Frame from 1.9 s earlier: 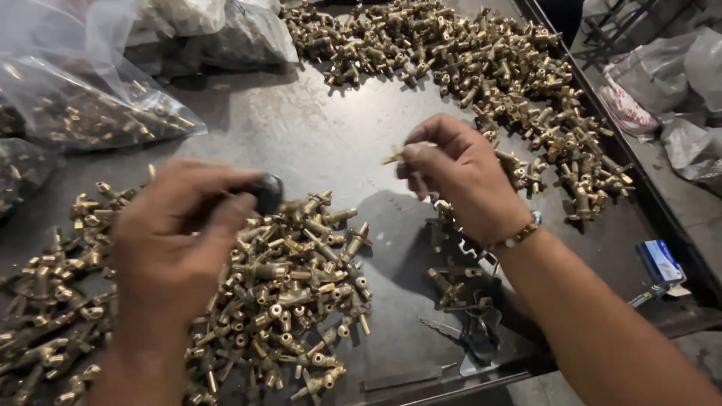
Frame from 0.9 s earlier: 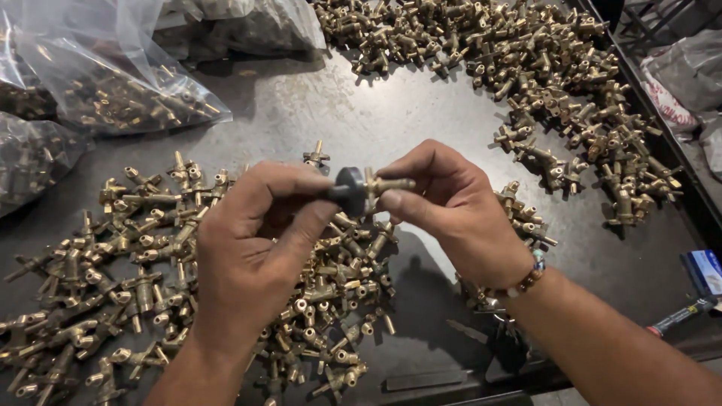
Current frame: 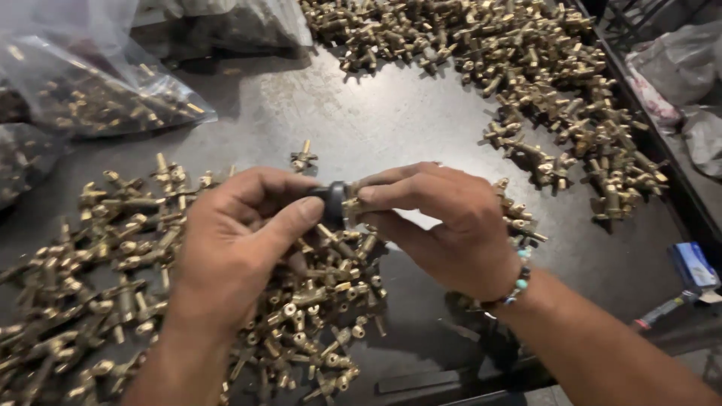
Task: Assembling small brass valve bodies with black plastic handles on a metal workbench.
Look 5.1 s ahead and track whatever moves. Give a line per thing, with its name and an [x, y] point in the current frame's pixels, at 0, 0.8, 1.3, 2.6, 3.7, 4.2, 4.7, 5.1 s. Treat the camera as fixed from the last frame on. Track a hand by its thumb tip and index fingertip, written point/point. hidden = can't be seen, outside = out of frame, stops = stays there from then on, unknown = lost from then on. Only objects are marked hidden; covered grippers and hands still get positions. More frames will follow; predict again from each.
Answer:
black plastic knob: [331, 204] [278, 167] [320, 188] [350, 206] [334, 190] [359, 203] [354, 213] [368, 217]
brass valve body: hidden [460, 183] [452, 131] [371, 208] hidden hidden hidden hidden
brass valve body: hidden hidden hidden hidden [478, 134] [388, 201] [386, 210] [386, 215]
left hand: [314, 205]/[319, 194] [265, 187]/[253, 166] [306, 204]/[300, 183] [333, 221]/[330, 198] [321, 208]/[314, 183] [342, 220]/[340, 197] [334, 230]/[333, 206] [345, 236]/[346, 213]
right hand: [367, 217]/[370, 199] [470, 182]/[483, 168] [465, 137]/[462, 124] [384, 204]/[370, 204] [482, 150]/[484, 139] [410, 188]/[389, 197] [397, 219]/[380, 212] [401, 206]/[387, 220]

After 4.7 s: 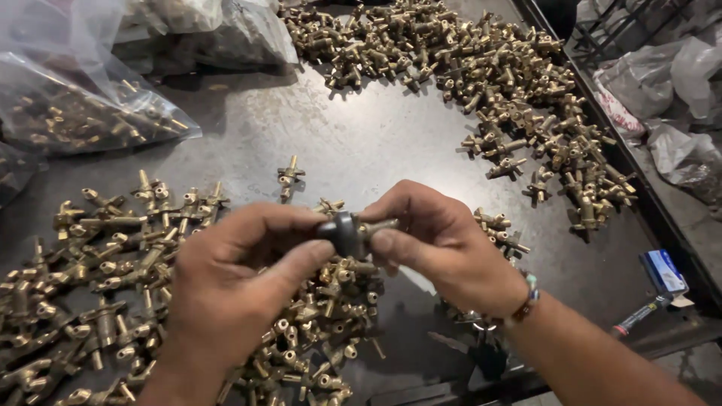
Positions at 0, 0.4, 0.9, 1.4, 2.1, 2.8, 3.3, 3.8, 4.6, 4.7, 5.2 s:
black plastic knob: [341, 233] [356, 238] [303, 201] [327, 211] [362, 233] [353, 229] [284, 186] [352, 237] [373, 245] [376, 246] [385, 246]
brass valve body: hidden hidden hidden [441, 223] [386, 225] [373, 230] hidden hidden hidden hidden hidden
brass valve body: hidden hidden hidden hidden hidden hidden hidden [449, 236] [403, 247] stops
left hand: [321, 251]/[320, 227] [333, 258]/[334, 235] [290, 219]/[281, 202] [309, 231]/[306, 208] [342, 249]/[338, 223] [340, 240]/[335, 221] [274, 203]/[265, 173] [342, 242]/[344, 221] [356, 258]/[355, 233] [357, 259]/[362, 236] [368, 269]/[370, 240]
right hand: [385, 239]/[367, 232] [388, 226]/[374, 239] [446, 219]/[429, 174] [428, 244]/[425, 225] [394, 198]/[403, 215] [387, 227]/[375, 230] [481, 200]/[461, 159] [453, 251]/[470, 238] [422, 261]/[417, 240] stops

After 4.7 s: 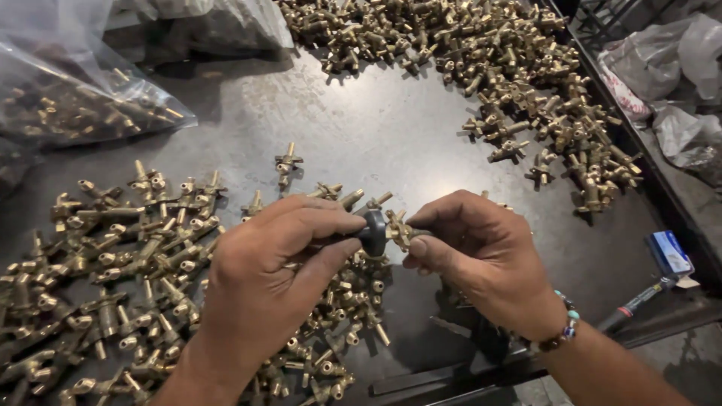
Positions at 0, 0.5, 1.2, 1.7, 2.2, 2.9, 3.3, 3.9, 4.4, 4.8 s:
black plastic knob: [373, 232] [383, 233] [385, 254] [291, 193] [346, 221] [378, 242] [372, 255] [304, 203] [346, 218] [377, 245]
brass valve body: [403, 232] [405, 233] [401, 252] hidden hidden hidden hidden hidden hidden hidden
brass valve body: hidden hidden hidden hidden [494, 184] [405, 239] [397, 257] [380, 245] hidden hidden
brass valve body: hidden hidden hidden hidden hidden hidden hidden hidden [489, 226] [440, 227]
left hand: [354, 246]/[359, 223] [365, 256]/[367, 227] [365, 268]/[368, 241] [281, 209]/[267, 184] [328, 239]/[322, 212] [358, 259]/[357, 233] [350, 268]/[356, 244] [297, 225]/[276, 205] [328, 240]/[325, 213] [355, 264]/[354, 238]
right hand: [421, 245]/[416, 224] [421, 248]/[417, 227] [413, 257]/[407, 245] [462, 215]/[467, 174] [503, 189]/[493, 181] [430, 234]/[404, 236] [410, 263]/[393, 248] [406, 257]/[403, 243] [474, 242]/[495, 218] [459, 230]/[447, 217]

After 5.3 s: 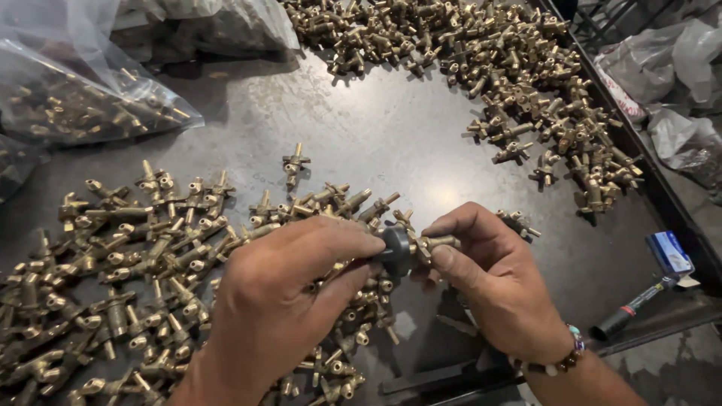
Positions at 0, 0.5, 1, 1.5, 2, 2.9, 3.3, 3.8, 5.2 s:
black plastic knob: [394, 250] [385, 263] [389, 244] [343, 204] [389, 239] [387, 247] [338, 200] [357, 211] [378, 239]
brass valve body: [426, 245] [409, 265] [416, 238] hidden hidden hidden hidden hidden hidden
brass valve body: hidden [521, 224] [521, 224] [521, 214] [434, 230] [410, 247] [427, 197] hidden hidden
brass valve body: hidden hidden hidden hidden hidden hidden hidden [489, 265] [414, 236]
left hand: [372, 272]/[372, 244] [365, 277]/[373, 257] [363, 259]/[373, 238] [325, 221]/[316, 198] [366, 258]/[366, 229] [369, 270]/[374, 239] [330, 218]/[314, 199] [342, 231]/[338, 206] [364, 262]/[366, 229]
right hand: [440, 253]/[433, 237] [421, 281]/[420, 265] [430, 247]/[413, 244] [507, 230]/[525, 206] [460, 229]/[452, 215] [425, 264]/[427, 238] [458, 207]/[436, 184] [489, 276]/[481, 248] [419, 246]/[408, 237]

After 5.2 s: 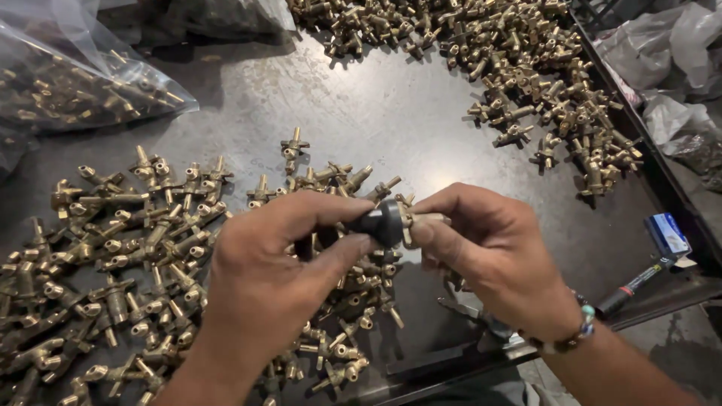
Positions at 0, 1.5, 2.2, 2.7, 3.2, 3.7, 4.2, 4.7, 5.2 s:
black plastic knob: [385, 223] [388, 232] [368, 228] [340, 188] [365, 198] [368, 213] [369, 209] [369, 206] [366, 200]
brass valve body: hidden [407, 225] [405, 229] [444, 164] hidden hidden hidden hidden hidden
handful of brass valve bodies: hidden hidden hidden hidden [558, 54] [551, 53] [539, 157] [554, 180] [554, 180]
left hand: [370, 247]/[372, 213] [368, 248]/[368, 223] [352, 248]/[350, 217] [332, 205]/[314, 189] [342, 222]/[343, 191] [349, 234]/[348, 205] [347, 232]/[347, 204] [349, 224]/[348, 197] [348, 222]/[347, 194]
right hand: [422, 232]/[411, 223] [433, 215]/[418, 225] [420, 239]/[406, 224] [494, 187]/[455, 169] [553, 136]/[579, 89] [501, 66]/[520, 19] [501, 184]/[489, 142] [467, 171]/[444, 161] [463, 142]/[471, 128]

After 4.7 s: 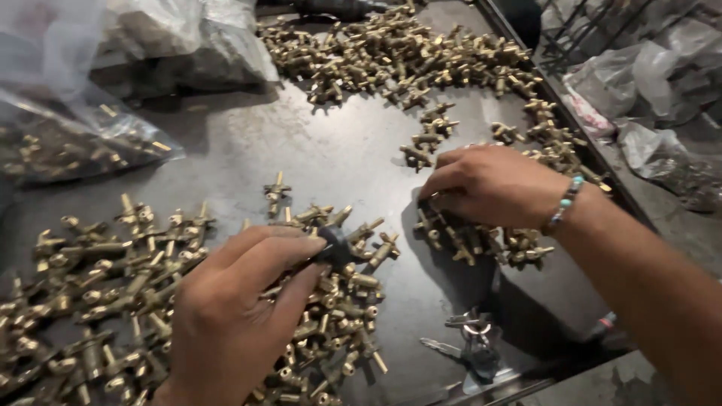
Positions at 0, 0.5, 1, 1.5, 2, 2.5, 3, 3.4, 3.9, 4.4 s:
black plastic knob: [334, 247] [330, 242] [328, 237] [334, 250] [342, 256] [296, 220] [306, 223] [305, 229] [310, 231] [311, 229]
brass valve body: hidden [426, 163] [369, 223] [365, 245] [366, 248] [389, 237] [389, 237] hidden hidden hidden
brass valve body: hidden hidden hidden hidden hidden hidden [395, 172] [341, 215] [341, 221] [340, 223]
left hand: [317, 265]/[313, 240] [315, 263]/[311, 238] [315, 258]/[309, 232] [317, 271]/[317, 248] [320, 280]/[323, 257] [287, 237]/[274, 219] [297, 238]/[288, 224] [291, 249]/[284, 227] [293, 246]/[291, 229] [290, 245]/[290, 226]
right hand: [436, 206]/[415, 198] [430, 179]/[437, 166] [385, 222]/[367, 216] [375, 255]/[360, 238] [376, 240]/[364, 253] [398, 151]/[406, 125] [388, 149]/[382, 145] [358, 197]/[351, 217] [361, 200]/[356, 222] [359, 210]/[358, 232]

